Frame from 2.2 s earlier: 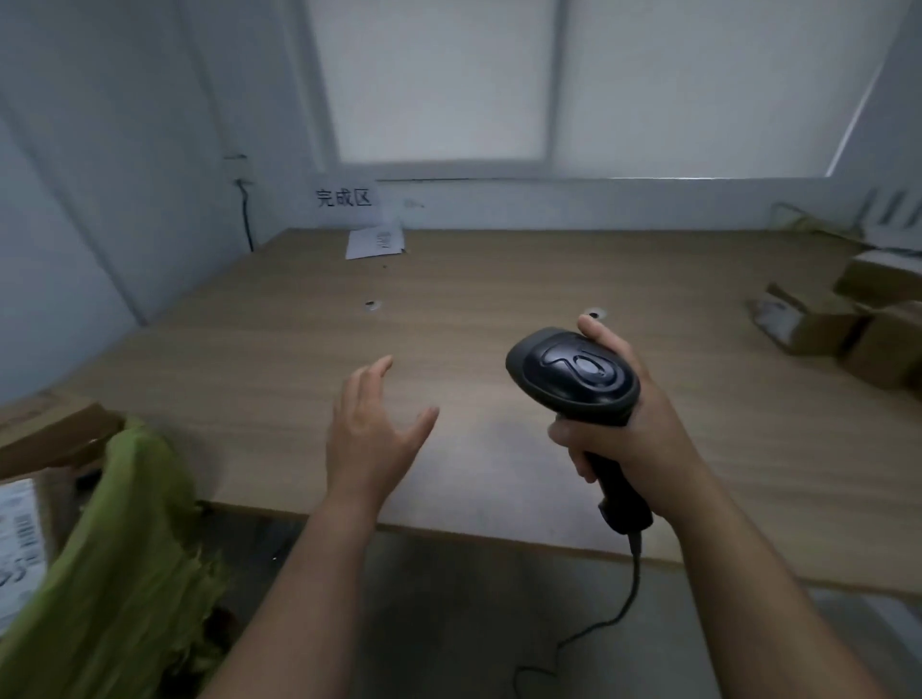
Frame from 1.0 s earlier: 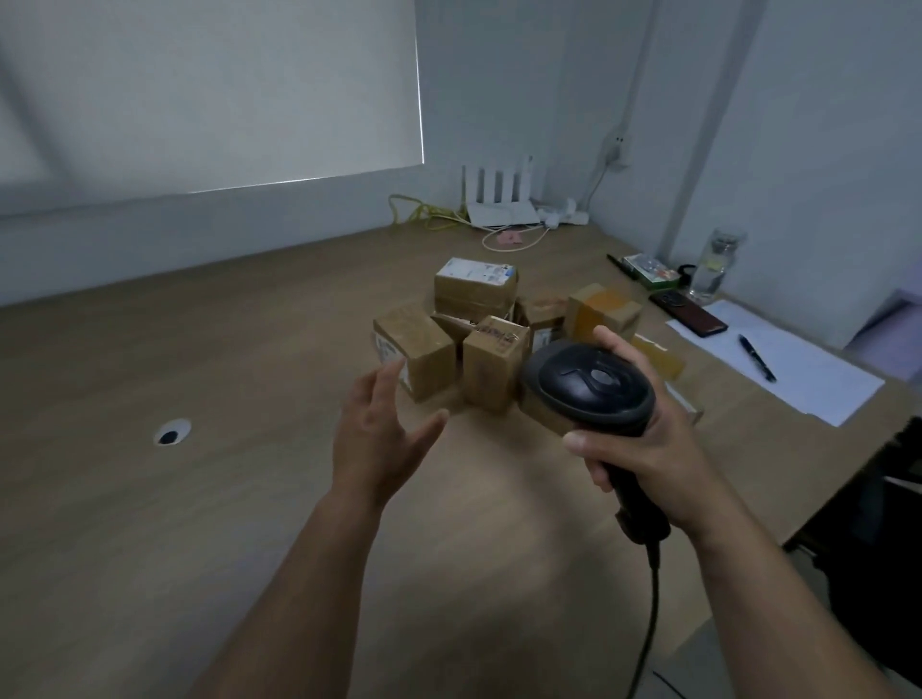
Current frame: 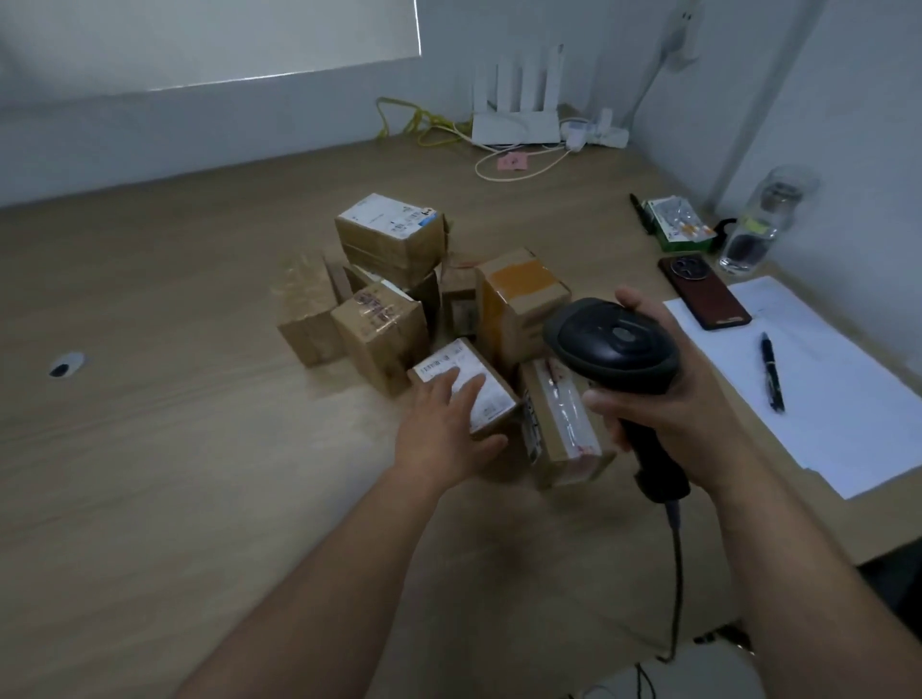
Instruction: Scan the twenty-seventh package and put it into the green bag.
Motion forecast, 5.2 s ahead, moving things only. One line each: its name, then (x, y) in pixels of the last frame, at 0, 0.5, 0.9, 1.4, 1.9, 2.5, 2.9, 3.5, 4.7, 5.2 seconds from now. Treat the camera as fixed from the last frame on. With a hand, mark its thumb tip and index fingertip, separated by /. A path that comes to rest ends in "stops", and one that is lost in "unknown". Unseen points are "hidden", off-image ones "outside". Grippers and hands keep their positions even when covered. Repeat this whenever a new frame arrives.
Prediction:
black barcode scanner: (617, 357) (579, 361) (582, 359) (591, 359) (473, 332) (263, 340) (266, 364) (301, 371) outside hidden
small flat cardboard box with white label: (465, 386) (425, 407) (452, 400) (462, 429) (334, 384) (159, 309) (157, 302) (168, 317) outside hidden
left hand: (500, 431)/(476, 366) (443, 422)/(419, 407) (479, 418)/(411, 369) (473, 415)/(436, 401) (335, 396)/(270, 352) (135, 345)/outside (133, 339)/outside (151, 355)/(13, 303) outside unknown
right hand: (583, 410)/(611, 293) (558, 415)/(568, 303) (564, 418)/(569, 301) (572, 413)/(582, 295) (446, 401)/(455, 257) (249, 473)/(231, 229) (263, 490)/(216, 257) (289, 498)/(253, 264) outside unknown

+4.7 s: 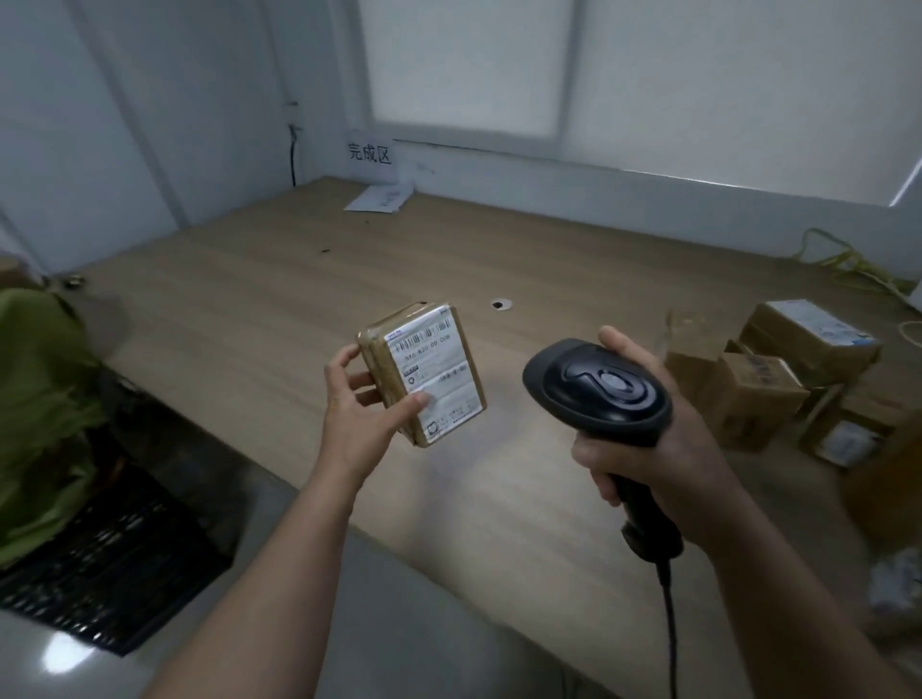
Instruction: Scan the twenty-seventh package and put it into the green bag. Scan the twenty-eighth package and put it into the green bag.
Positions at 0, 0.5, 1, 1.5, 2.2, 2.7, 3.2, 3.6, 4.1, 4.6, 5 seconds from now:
black barcode scanner: (602, 401) (149, 423) outside outside outside outside outside (9, 280) (188, 352) (356, 428) (581, 394)
small flat cardboard box with white label: (424, 373) (115, 442) outside outside outside outside outside outside hidden hidden hidden
left hand: (426, 397)/(365, 346) (70, 484)/outside outside outside outside outside outside (14, 288)/(39, 263) (227, 337)/(227, 286) (382, 378)/(392, 327) (523, 373)/(529, 321)
right hand: (574, 463)/(599, 331) (118, 496)/(149, 355) outside outside outside outside outside outside/(15, 233) (168, 393)/(206, 293) (305, 456)/(410, 370) (525, 420)/(630, 344)

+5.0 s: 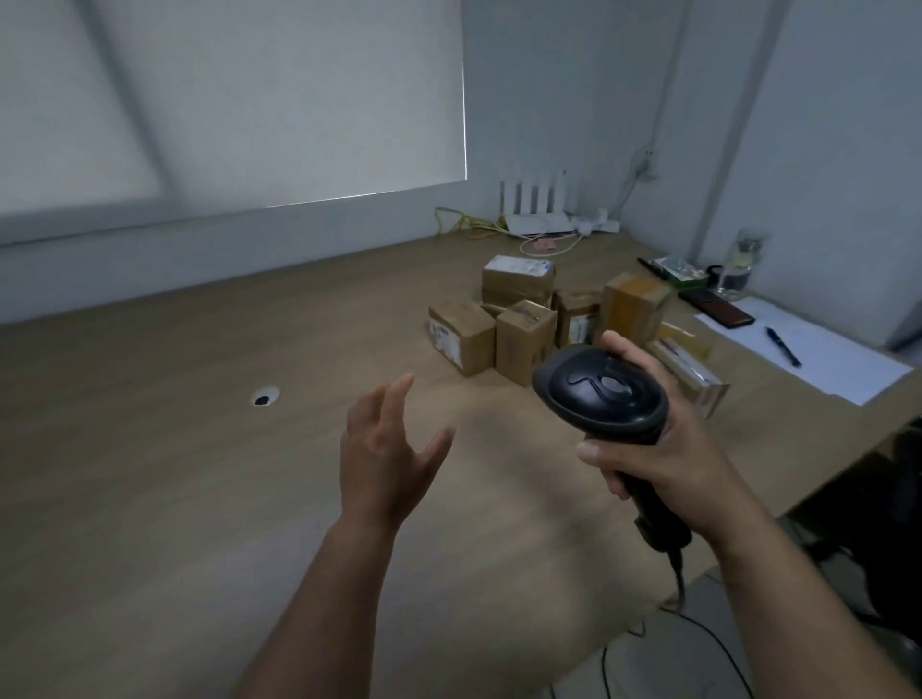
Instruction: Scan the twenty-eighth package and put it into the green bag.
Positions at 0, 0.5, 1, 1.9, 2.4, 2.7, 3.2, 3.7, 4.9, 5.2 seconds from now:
black barcode scanner: (605, 402) (598, 301) (614, 289) (568, 318) (557, 324) (579, 314) (574, 297) (557, 301) (516, 303) (511, 302)
taped cardboard box with green-edged label: (524, 340) (524, 340) (530, 330) (428, 432) (437, 435) (474, 450) (424, 368) (351, 326) (436, 350) (430, 350)
left hand: (447, 433)/(408, 383) (499, 339)/(471, 295) (546, 322)/(520, 283) (469, 456)/(393, 419) (452, 424)/(411, 426) (496, 429)/(462, 423) (450, 367)/(385, 335) (389, 329)/(301, 299) (454, 345)/(388, 302) (435, 353)/(382, 302)
right hand: (584, 463)/(597, 338) (584, 332)/(595, 262) (601, 310)/(605, 262) (567, 348)/(550, 290) (561, 357)/(535, 296) (580, 346)/(559, 284) (574, 333)/(556, 266) (565, 347)/(529, 266) (507, 343)/(506, 258) (504, 341)/(498, 259)

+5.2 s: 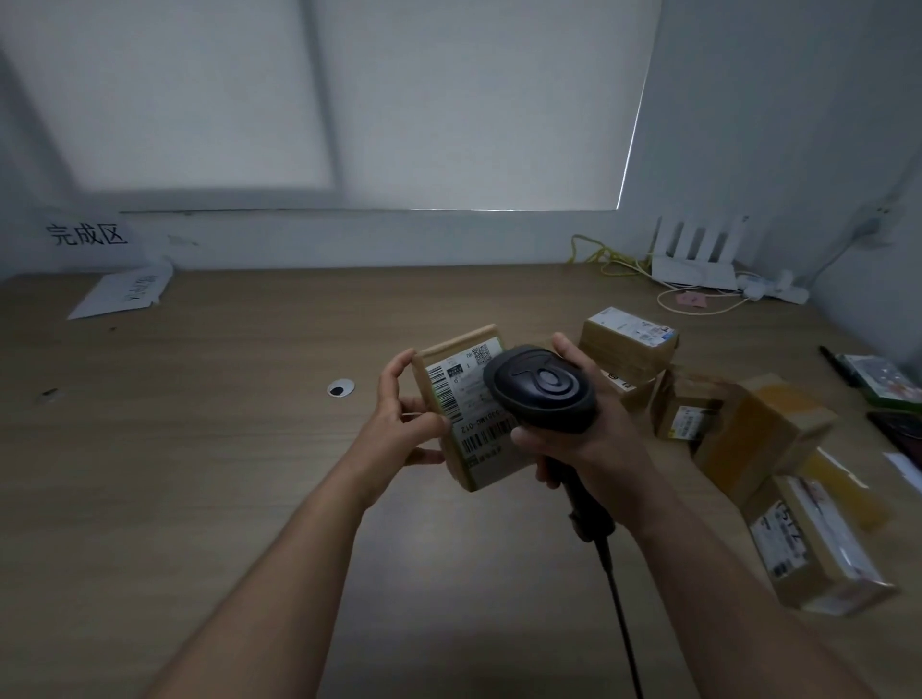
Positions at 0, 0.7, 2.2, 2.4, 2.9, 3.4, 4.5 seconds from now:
black barcode scanner: (545, 398) (491, 505) outside hidden hidden hidden hidden
taped cardboard box with green-edged label: (470, 408) (325, 368) outside hidden hidden hidden hidden
left hand: (449, 425)/(418, 349) (313, 387)/(271, 318) outside unknown
right hand: (516, 446)/(549, 339) (471, 617)/(483, 419) outside unknown

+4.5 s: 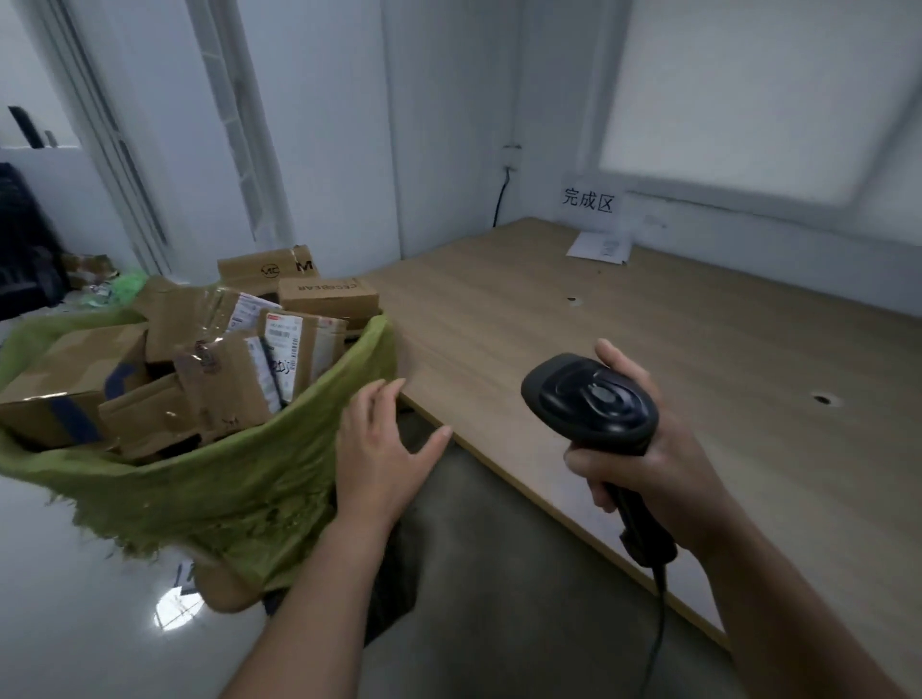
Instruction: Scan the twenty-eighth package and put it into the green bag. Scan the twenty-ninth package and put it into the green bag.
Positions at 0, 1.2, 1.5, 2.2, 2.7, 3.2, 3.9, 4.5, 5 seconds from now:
black barcode scanner: (594, 412) outside outside outside outside outside outside outside outside
cardboard box with hole and barcode label: outside outside outside outside outside outside outside (904, 525) outside
left hand: (447, 425)/(398, 386) outside outside outside outside outside outside outside outside
right hand: (562, 474)/(595, 343) outside outside outside outside outside outside outside outside

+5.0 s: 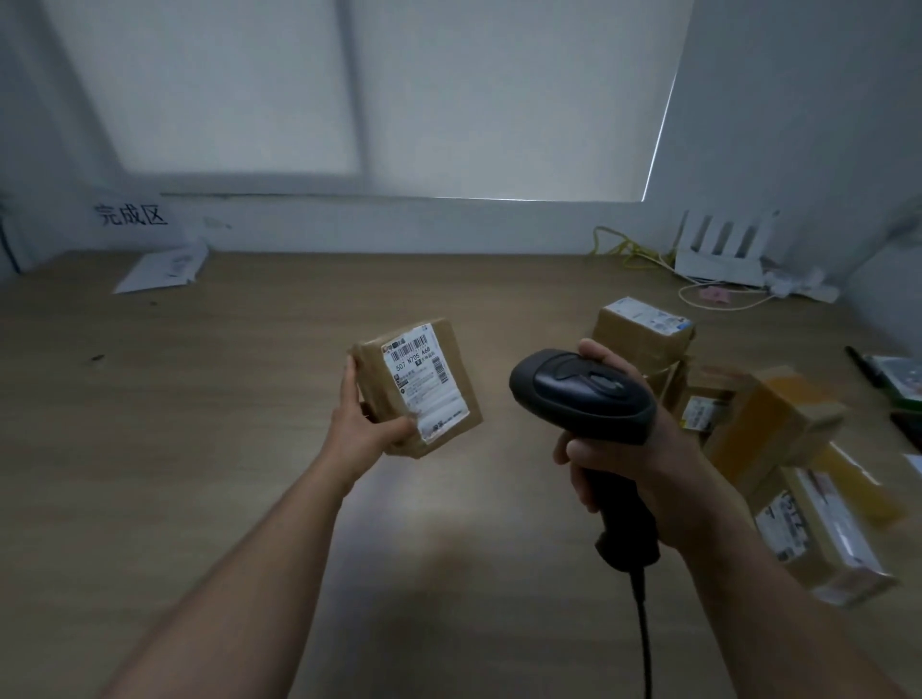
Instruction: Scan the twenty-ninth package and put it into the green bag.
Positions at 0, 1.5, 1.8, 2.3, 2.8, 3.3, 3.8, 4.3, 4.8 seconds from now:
black barcode scanner: (588, 406) (441, 549) outside hidden hidden hidden hidden hidden hidden
cardboard box with hole and barcode label: (418, 389) (270, 554) outside outside hidden hidden hidden hidden hidden
left hand: (413, 429)/(351, 357) (306, 636)/(152, 548) outside unknown
right hand: (567, 467)/(571, 346) (426, 634)/(424, 473) outside/(15, 639) unknown

